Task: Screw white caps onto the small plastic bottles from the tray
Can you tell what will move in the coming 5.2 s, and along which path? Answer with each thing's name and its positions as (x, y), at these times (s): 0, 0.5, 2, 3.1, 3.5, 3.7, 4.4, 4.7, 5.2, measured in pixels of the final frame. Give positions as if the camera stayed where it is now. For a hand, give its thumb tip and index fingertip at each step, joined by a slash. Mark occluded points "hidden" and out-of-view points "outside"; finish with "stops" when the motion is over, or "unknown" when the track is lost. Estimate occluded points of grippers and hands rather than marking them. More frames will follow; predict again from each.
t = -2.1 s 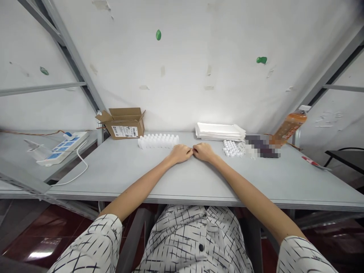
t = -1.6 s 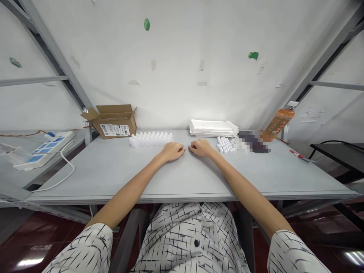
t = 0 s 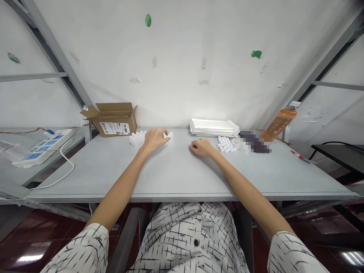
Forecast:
small translucent plastic bottle: (167, 137) (168, 138) (184, 149) (186, 151) stops
thin translucent plastic tip piece: hidden hidden (237, 137) (204, 144) (195, 149) (196, 148) (194, 149) stops
left hand: (168, 137)/(167, 136) (169, 140)/(169, 139) (189, 154)/(187, 152) (194, 156)/(189, 153) (193, 153)/(189, 154) (194, 153)/(190, 153) stops
right hand: (192, 147)/(194, 151) (191, 147)/(194, 151) (237, 139)/(238, 139) (204, 143)/(204, 145) (197, 149)/(196, 151) (197, 147)/(197, 150) (194, 149)/(195, 154) stops

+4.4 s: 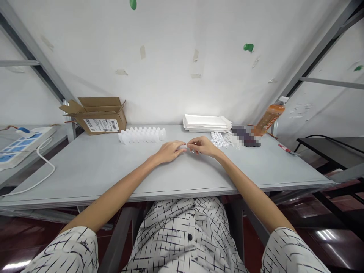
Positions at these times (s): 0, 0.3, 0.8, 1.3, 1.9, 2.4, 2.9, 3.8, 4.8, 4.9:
left hand: (185, 149)/(186, 146) (185, 150)/(186, 147) (186, 150)/(185, 148) (185, 150)/(184, 150) (184, 148)/(184, 149) (182, 144)/(185, 146) (183, 142)/(184, 145) (183, 141)/(184, 145) (185, 145)/(187, 143) (184, 145)/(187, 142)

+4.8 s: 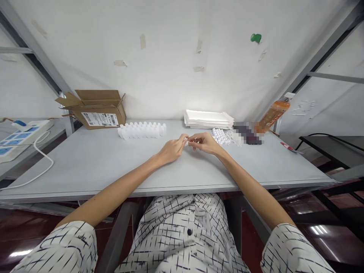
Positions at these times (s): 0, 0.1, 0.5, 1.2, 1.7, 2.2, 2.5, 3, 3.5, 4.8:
small translucent plastic bottle: (184, 142) (184, 142) (184, 138) (184, 140) (184, 138) (182, 138) (183, 139) (180, 136) (180, 135) (183, 139)
white bottle cap: hidden hidden hidden hidden hidden hidden hidden hidden (215, 132) (194, 136)
left hand: (186, 141)/(189, 140) (185, 141)/(188, 138) (186, 137)/(188, 137) (185, 141)/(189, 138) (187, 135)/(188, 134) (187, 139)/(187, 138) (186, 139)/(188, 139) (187, 138)/(186, 133) (186, 137)/(183, 134) (181, 132)/(186, 136)
right hand: (188, 143)/(187, 145) (187, 143)/(187, 144) (189, 137)/(190, 136) (188, 138)/(192, 133) (190, 135)/(191, 129) (187, 138)/(185, 138) (188, 138)/(186, 138) (200, 127)/(200, 126) (218, 136)/(216, 137) (193, 136)/(193, 135)

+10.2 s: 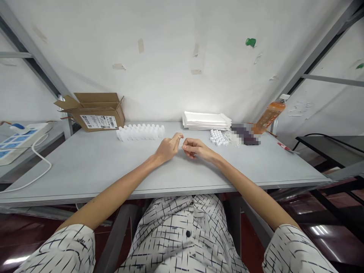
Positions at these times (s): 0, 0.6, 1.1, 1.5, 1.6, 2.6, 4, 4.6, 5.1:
white bottle cap: (183, 145) (187, 141) (187, 139) (186, 137) (186, 138) (186, 140) (186, 143) (186, 140) (186, 139)
left hand: (178, 139)/(183, 139) (185, 140)/(185, 131) (185, 139)/(187, 140) (184, 140)/(183, 138) (183, 141)/(183, 139) (185, 141)/(185, 142) (184, 145)/(185, 144) (185, 142)/(185, 142) (185, 141)/(185, 140)
right hand: (182, 146)/(186, 149) (189, 136)/(189, 135) (194, 135)/(192, 135) (193, 138)/(194, 139) (193, 138)/(193, 140) (190, 139)/(189, 142) (188, 141)/(188, 145) (188, 138)/(187, 141) (188, 139)/(187, 140)

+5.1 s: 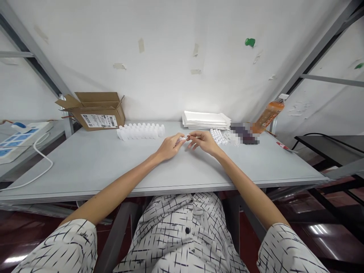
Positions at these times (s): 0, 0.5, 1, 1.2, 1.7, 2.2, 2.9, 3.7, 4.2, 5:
left hand: (184, 140)/(185, 139) (185, 141)/(186, 140) (186, 141)/(187, 140) (186, 141)/(187, 140) (185, 141)/(186, 140) (185, 141)/(186, 141) (185, 141)/(186, 141) (185, 143)/(183, 148) stops
right hand: (188, 138)/(186, 139) (190, 137)/(189, 138) (189, 138)/(189, 140) (189, 138)/(189, 140) (189, 138)/(188, 140) (189, 138)/(188, 140) (189, 139)/(188, 141) (186, 143)/(187, 143) (187, 146)/(186, 142) (188, 141)/(187, 142)

